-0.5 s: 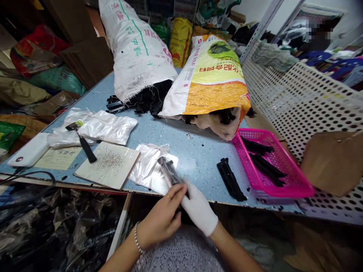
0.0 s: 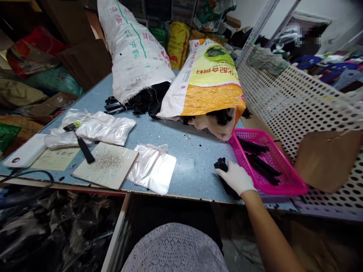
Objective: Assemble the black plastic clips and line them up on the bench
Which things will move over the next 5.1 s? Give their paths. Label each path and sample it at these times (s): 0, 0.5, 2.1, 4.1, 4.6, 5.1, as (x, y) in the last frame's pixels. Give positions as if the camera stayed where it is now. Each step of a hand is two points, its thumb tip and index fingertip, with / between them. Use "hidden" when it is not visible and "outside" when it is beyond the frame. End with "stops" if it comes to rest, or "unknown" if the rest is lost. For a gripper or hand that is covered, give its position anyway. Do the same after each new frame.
black plastic clip: (226, 178) (203, 164) (166, 175) hidden hidden hidden
right hand: (217, 169)/(224, 165) (202, 179)/(199, 168) (172, 203)/(170, 185) unknown

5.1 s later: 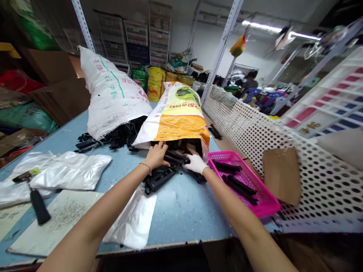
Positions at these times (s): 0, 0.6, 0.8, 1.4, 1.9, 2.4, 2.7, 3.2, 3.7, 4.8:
black plastic clip: (161, 180) (162, 201) (168, 191) (166, 212) (163, 215) (168, 220) (166, 221) (165, 224) (170, 230) (176, 211)
left hand: (170, 164)/(168, 149) (167, 164)/(166, 153) (160, 168)/(168, 161) (175, 209)/(173, 208) (171, 200)/(170, 207) (173, 202)/(178, 203) (170, 212)/(171, 208) (171, 205)/(175, 213) (181, 214)/(177, 213) (175, 202)/(170, 189)

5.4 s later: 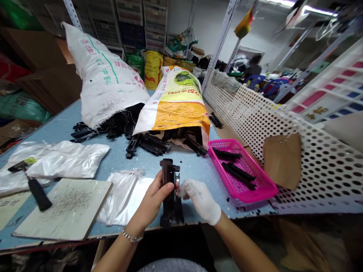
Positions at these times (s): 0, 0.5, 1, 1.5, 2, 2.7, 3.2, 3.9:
black plastic clip: (167, 193) (163, 201) (159, 196) (177, 202) stops
black plastic clip: (196, 146) (196, 146) (196, 146) (183, 172) (168, 200) (161, 202) (186, 204) (186, 204)
black plastic clip: hidden hidden hidden hidden hidden (156, 143) (167, 149) (162, 197)
left hand: (171, 181)/(175, 177) (171, 183)/(172, 182) (162, 183)/(159, 179) (173, 183)/(171, 171) (174, 186)/(176, 192) (160, 187)/(155, 182) (160, 183)/(159, 173) (167, 189)/(169, 187)
right hand: (183, 185)/(179, 194) (176, 182)/(182, 185) (186, 161)/(185, 161) (188, 170)/(182, 173) (176, 176)/(179, 177) (171, 160)/(170, 164) (174, 152)/(173, 159) (170, 167)/(172, 182)

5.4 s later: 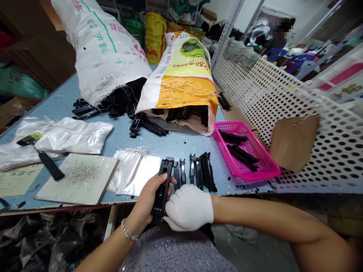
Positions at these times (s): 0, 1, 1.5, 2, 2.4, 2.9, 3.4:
black plastic clip: (162, 190) (159, 179) (180, 175) (174, 180) (174, 180) (174, 180) (174, 177)
black plastic clip: (154, 127) (154, 127) (154, 127) (151, 123) (161, 161) (153, 175) (154, 180)
left hand: (166, 174)/(175, 180) (162, 177)/(152, 166) (183, 175)/(180, 160) (168, 176)/(168, 164) (164, 155)/(166, 149) (155, 162)/(162, 163) (156, 173)/(148, 165)
right hand: (164, 219)/(173, 212) (175, 195)/(174, 205) (204, 166)/(203, 155) (154, 130)/(157, 128) (178, 155)/(175, 164) (165, 164)/(170, 178) (181, 183)/(182, 179)

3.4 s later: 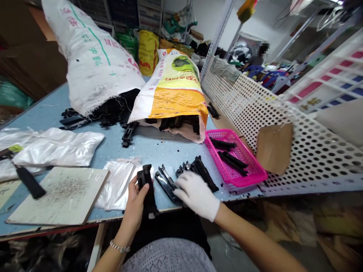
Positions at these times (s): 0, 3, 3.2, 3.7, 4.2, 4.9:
black plastic clip: (168, 186) (176, 166) (178, 156) (169, 148) (172, 204) (157, 195)
small clear plastic bag: hidden (149, 192) (154, 191) (147, 188) (149, 185) (158, 193)
right hand: (175, 192)/(176, 188) (175, 151)/(173, 153) (179, 144)/(177, 143) (175, 157)/(177, 153) (180, 200)/(166, 216) unknown

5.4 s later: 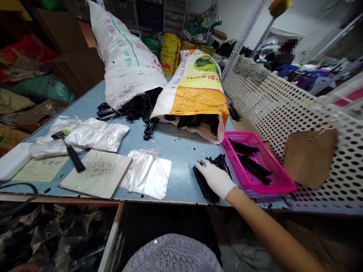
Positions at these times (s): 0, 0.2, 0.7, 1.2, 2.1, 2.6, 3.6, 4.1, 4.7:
black plastic clip: (216, 175) (216, 175) (216, 175) (216, 175) (216, 175) (216, 175) (204, 176) (190, 176) (174, 184)
black plastic clip: (204, 184) (205, 183) (194, 170) (180, 186) (180, 184) (170, 185) hidden hidden hidden
right hand: (208, 170)/(198, 165) (201, 168)/(191, 169) (204, 163)/(195, 161) (187, 184)/(183, 197) (188, 182)/(173, 197) (176, 178)/(170, 197) (211, 188)/(215, 174) (198, 187)/(194, 190) (185, 185)/(175, 198)

